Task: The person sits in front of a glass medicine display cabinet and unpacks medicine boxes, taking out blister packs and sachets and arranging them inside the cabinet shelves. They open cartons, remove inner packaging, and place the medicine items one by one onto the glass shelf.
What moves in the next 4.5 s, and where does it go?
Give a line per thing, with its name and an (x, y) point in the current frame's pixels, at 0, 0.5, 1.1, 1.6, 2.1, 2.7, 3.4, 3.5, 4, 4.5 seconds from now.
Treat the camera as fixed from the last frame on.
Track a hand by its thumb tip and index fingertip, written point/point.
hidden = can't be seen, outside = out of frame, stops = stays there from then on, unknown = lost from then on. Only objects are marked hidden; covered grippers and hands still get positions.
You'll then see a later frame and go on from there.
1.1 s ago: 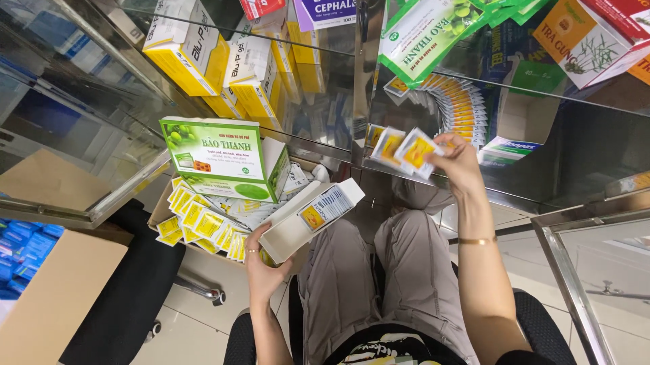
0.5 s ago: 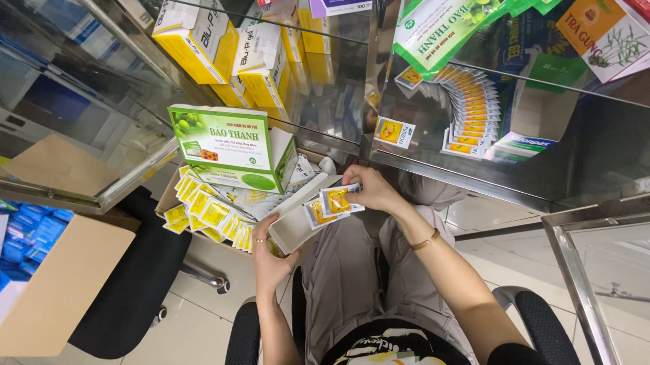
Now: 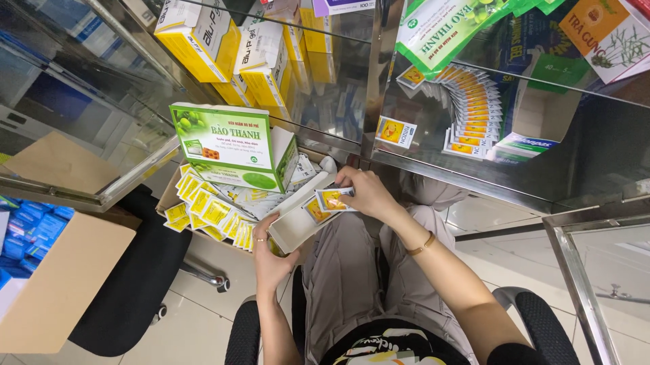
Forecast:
open white carton: (305, 218) (308, 216) (318, 211) stops
yellow-and-white sachet: (395, 132) (395, 132) (395, 132) (403, 137) (326, 205) hidden hidden hidden hidden hidden
fanned row of yellow-and-white sachets: (473, 99) (473, 99) (473, 99) (473, 99) (473, 99) (488, 101) (488, 112) (491, 119) (492, 124) (476, 125)
right hand: (340, 197)/(339, 182) (331, 211)/(329, 202) (388, 141)/(400, 137) (402, 148)/(414, 136) (326, 208)/(330, 195) (418, 98)/(443, 76) (418, 111)/(428, 85) (418, 123)/(424, 101) (423, 101)/(432, 80) (406, 57)/(412, 48)

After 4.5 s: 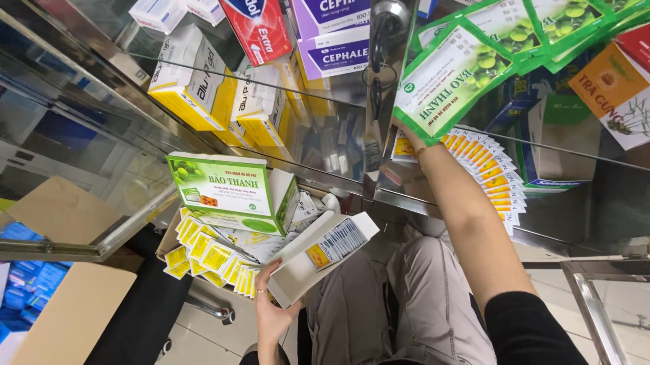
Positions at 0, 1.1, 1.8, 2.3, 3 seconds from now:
yellow-and-white sachet: (404, 147) (404, 147) (404, 147) (397, 146) (342, 242)
right hand: (406, 97)/(412, 87) (340, 251)/(352, 255) (401, 170)/(408, 168) (397, 156)/(404, 125) (354, 235)/(356, 232)

